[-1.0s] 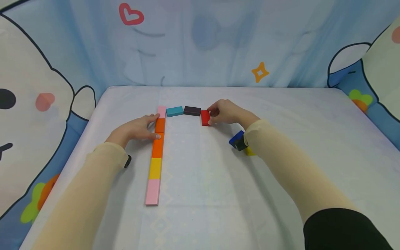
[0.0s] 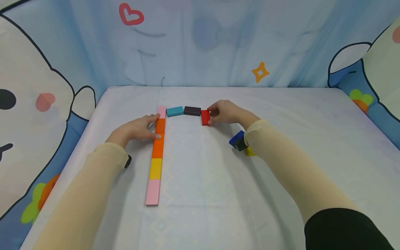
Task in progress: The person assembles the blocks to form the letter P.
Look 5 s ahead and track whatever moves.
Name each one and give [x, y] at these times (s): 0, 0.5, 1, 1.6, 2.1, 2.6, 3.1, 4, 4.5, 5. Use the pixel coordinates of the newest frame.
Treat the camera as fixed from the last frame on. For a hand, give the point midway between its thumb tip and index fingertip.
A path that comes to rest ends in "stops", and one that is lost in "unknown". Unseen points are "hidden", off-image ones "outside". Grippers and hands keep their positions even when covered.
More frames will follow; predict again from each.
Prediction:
small purple block: hidden hidden hidden [254, 139] [254, 139] [254, 138] [254, 136] [242, 126] [228, 127] [212, 131]
right hand: [219, 117] [219, 117] [219, 117] [232, 122] [252, 129] [265, 135] [267, 136] [256, 127] [242, 127] [226, 130]

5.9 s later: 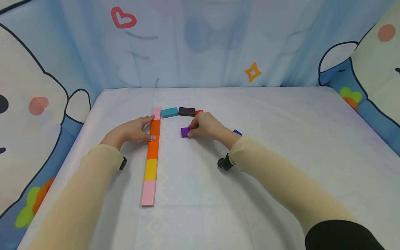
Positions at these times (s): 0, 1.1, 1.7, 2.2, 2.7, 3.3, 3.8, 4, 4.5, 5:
small purple block: [186, 132] [166, 133] stops
dark blue block: [238, 133] [238, 133] [238, 133] [238, 133] [238, 133] [238, 133] [238, 133] [238, 133] [238, 133] [234, 140]
right hand: [200, 132] [181, 132] [178, 133] [178, 133] [178, 133] [178, 133] [188, 134] [199, 133] [229, 131] [245, 132]

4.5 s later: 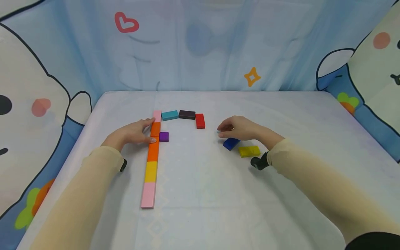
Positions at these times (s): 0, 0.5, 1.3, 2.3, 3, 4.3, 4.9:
dark blue block: [231, 144] [234, 142] [234, 140] [207, 136] [196, 136] [177, 137] [177, 136]
right hand: [229, 133] [245, 135] [250, 138] [226, 134] [214, 134] [197, 134] [196, 135]

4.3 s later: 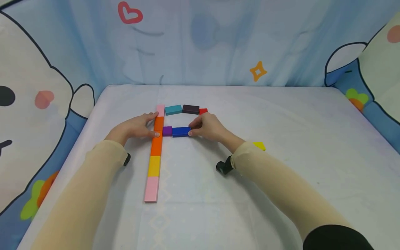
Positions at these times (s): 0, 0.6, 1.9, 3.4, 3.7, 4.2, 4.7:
yellow block: [259, 146] [259, 146] [259, 146] [262, 152] [260, 154] [259, 154] [251, 149]
right hand: [201, 130] [200, 130] [207, 131] [268, 146] [268, 153] [265, 150] [257, 147]

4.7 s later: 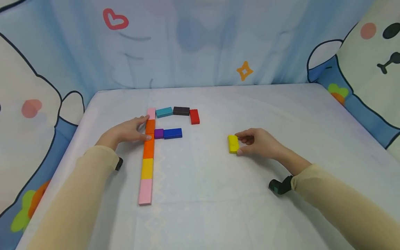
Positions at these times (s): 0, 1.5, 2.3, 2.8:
yellow block: [233, 144] [196, 129] [192, 129] [191, 129]
right hand: [246, 143] [211, 131] [205, 131] [205, 131]

